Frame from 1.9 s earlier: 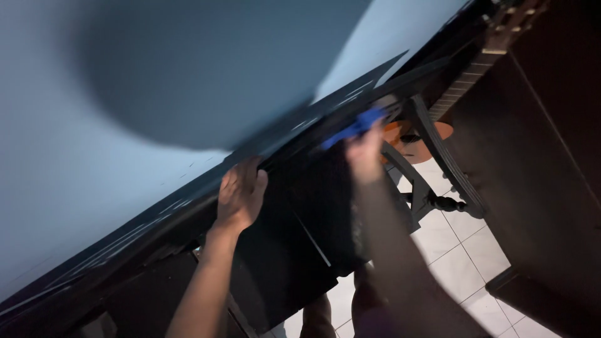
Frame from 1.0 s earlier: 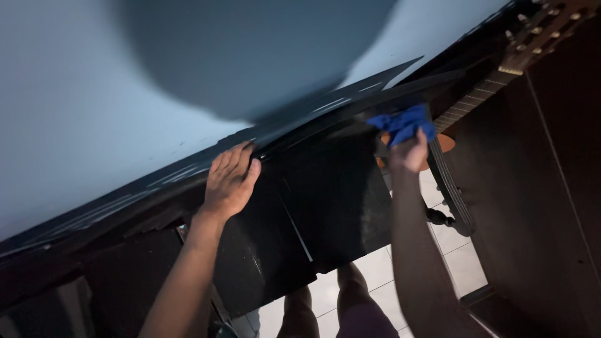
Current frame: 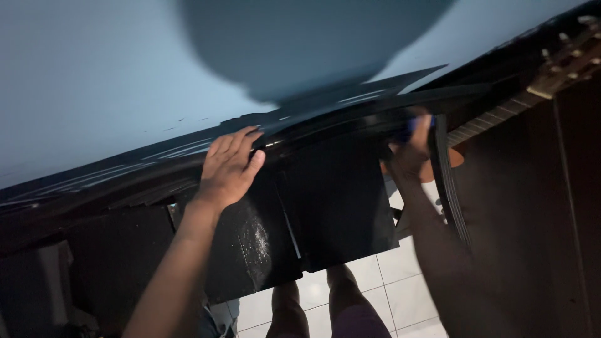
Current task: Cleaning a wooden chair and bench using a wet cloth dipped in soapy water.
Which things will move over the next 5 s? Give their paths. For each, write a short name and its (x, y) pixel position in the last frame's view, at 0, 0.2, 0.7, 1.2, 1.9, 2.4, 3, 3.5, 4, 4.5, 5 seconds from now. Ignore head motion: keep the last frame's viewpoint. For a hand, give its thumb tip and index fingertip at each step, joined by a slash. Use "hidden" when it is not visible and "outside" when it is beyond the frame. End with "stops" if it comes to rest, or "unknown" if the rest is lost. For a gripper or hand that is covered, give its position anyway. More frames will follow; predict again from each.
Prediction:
blue cleaning cloth: (417, 125) (383, 136) (295, 159) (396, 144) (290, 158) (331, 155) (316, 164) (315, 167) (292, 174) (215, 203) (405, 162)
left hand: (262, 150)/(258, 130) (262, 150)/(259, 132) (259, 149)/(256, 132) (254, 150)/(256, 134) (193, 184)/(223, 158) (178, 312)/(203, 298) (189, 306)/(210, 296) (194, 311)/(212, 297) (201, 320)/(219, 303) (207, 323)/(225, 304) (188, 328)/(205, 309)
right hand: (379, 140)/(398, 118) (351, 152)/(364, 131) (300, 167)/(293, 152) (380, 159)/(387, 143) (261, 174)/(275, 154) (329, 155)/(324, 143) (326, 156)/(318, 153) (327, 160)/(319, 155) (304, 178)/(302, 179) (232, 192)/(236, 204) (406, 158)/(407, 156)

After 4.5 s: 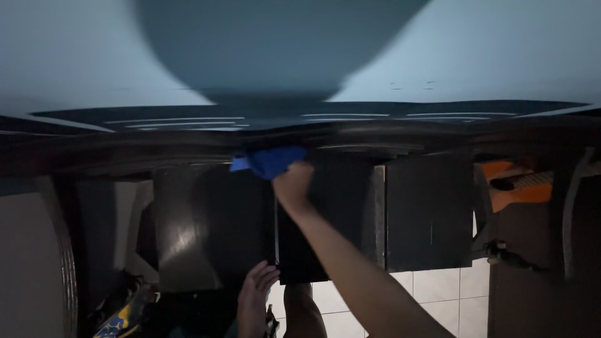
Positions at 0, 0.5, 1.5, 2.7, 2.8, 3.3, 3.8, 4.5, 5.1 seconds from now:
blue cleaning cloth: (270, 161) (465, 144) (363, 126) (447, 125) (451, 119) (357, 143) (423, 128) (427, 128) (428, 125)
left hand: (248, 275)/(264, 262) (226, 281)/(241, 268) (251, 255)/(267, 248) (257, 259)/(272, 253) (261, 258)/(276, 251) (268, 255)/(282, 247) (262, 258)/(275, 250) (257, 264)/(270, 258) (283, 254)/(295, 249)
right hand: (287, 153)/(289, 165) (467, 140)/(468, 138) (339, 158)/(341, 151) (439, 143)/(460, 123) (452, 131)/(456, 116) (368, 142)/(364, 133) (410, 127)/(403, 122) (456, 132)/(450, 127) (442, 123)/(441, 116)

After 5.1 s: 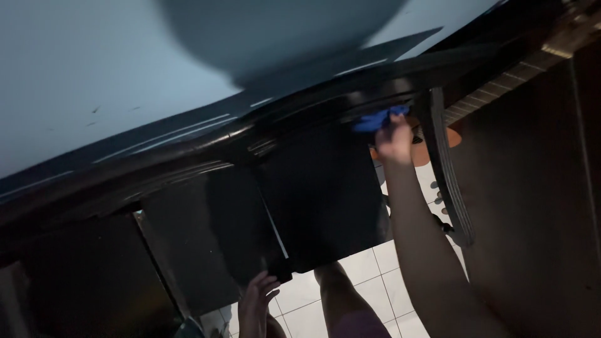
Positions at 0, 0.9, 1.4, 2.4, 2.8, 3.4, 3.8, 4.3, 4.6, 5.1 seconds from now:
blue cleaning cloth: (379, 119) (369, 134) (363, 125) (332, 136) (347, 131) (331, 134) (338, 139) (360, 149) (367, 183) (424, 262)
left hand: (251, 284)/(264, 273) (243, 294)/(256, 286) (239, 298)/(252, 287) (240, 311)/(251, 294) (230, 320)/(240, 303) (232, 323)/(244, 305) (240, 323)/(251, 304) (250, 308)/(261, 291) (305, 267)/(302, 251) (395, 265)/(384, 255)
right hand: (392, 116)/(390, 108) (365, 141)/(373, 118) (366, 131)/(375, 114) (312, 150)/(318, 133) (342, 144)/(347, 126) (339, 132)/(342, 135) (370, 126)/(359, 135) (373, 152)/(368, 147) (389, 187)/(385, 181) (463, 259)/(459, 260)

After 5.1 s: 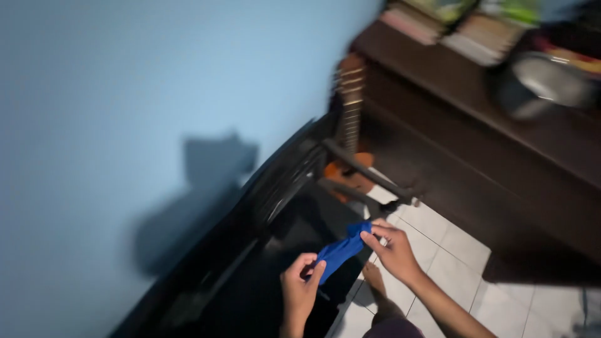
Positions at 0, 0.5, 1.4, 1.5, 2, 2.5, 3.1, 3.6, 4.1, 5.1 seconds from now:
blue cleaning cloth: (342, 251) (561, 129) (433, 119) (435, 125) (460, 109) (440, 113) (482, 109) (479, 122) (476, 122) (469, 120)
left hand: (324, 262)/(317, 258) (419, 185)/(415, 181) (342, 198)/(341, 199) (336, 199)/(335, 200) (339, 195)/(337, 196) (338, 196)/(335, 196) (347, 184)/(346, 184) (353, 163)/(350, 165) (362, 161)/(360, 162) (356, 167)/(354, 168)
right hand: (363, 237)/(364, 239) (577, 99)/(571, 107) (440, 137)/(424, 110) (440, 126)/(433, 113) (470, 106)/(471, 97) (443, 112)/(447, 110) (495, 105)/(491, 103) (485, 132)/(480, 108) (486, 129)/(487, 117) (467, 115)/(464, 109)

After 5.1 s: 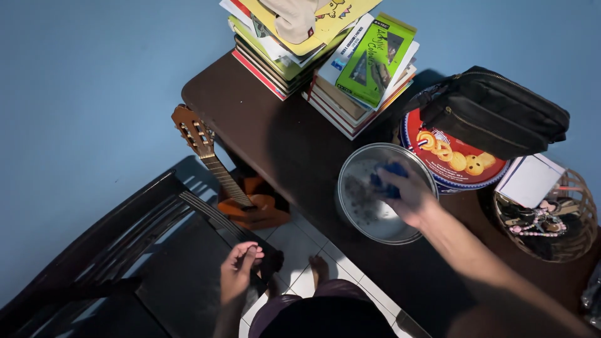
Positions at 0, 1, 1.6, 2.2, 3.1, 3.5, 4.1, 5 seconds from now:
blue cleaning cloth: (388, 180) (389, 173) (403, 141) (385, 163) (360, 186) (370, 153) (265, 283) outside
left hand: (253, 248)/(257, 245) (260, 249)/(263, 244) (264, 251)/(268, 247) (256, 258)/(260, 254) (270, 293)/(275, 288) (251, 333)/(256, 327) outside outside
right hand: (382, 176)/(383, 163) (384, 169)/(380, 166) (378, 138)/(406, 144) (370, 157)/(381, 160) (361, 192)/(358, 166) (367, 166)/(375, 150) unknown

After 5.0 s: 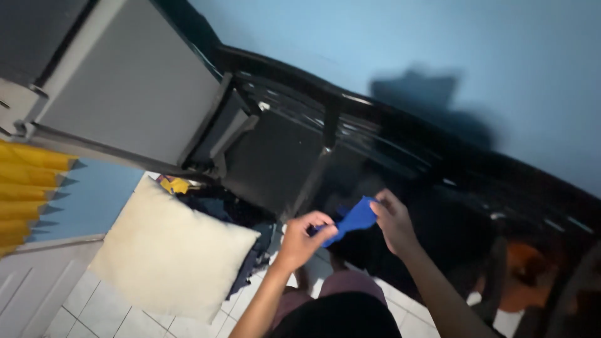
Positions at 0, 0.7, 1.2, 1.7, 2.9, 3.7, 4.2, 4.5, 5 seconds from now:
blue cleaning cloth: (349, 222) (312, 197) (379, 165) (335, 114) (377, 161) (326, 112) (406, 160) (410, 159) (325, 115)
left hand: (332, 226)/(330, 223) (311, 163)/(312, 160) (254, 176)/(259, 173) (249, 193)/(253, 191) (250, 190)/(255, 189) (248, 191)/(254, 191) (240, 194)/(247, 193) stops
right hand: (373, 203)/(375, 206) (324, 212)/(320, 196) (379, 163)/(391, 151) (332, 122)/(337, 106) (391, 160)/(400, 154) (349, 110)/(343, 102) (415, 160)/(420, 157) (397, 163)/(419, 148) (325, 126)/(334, 114)

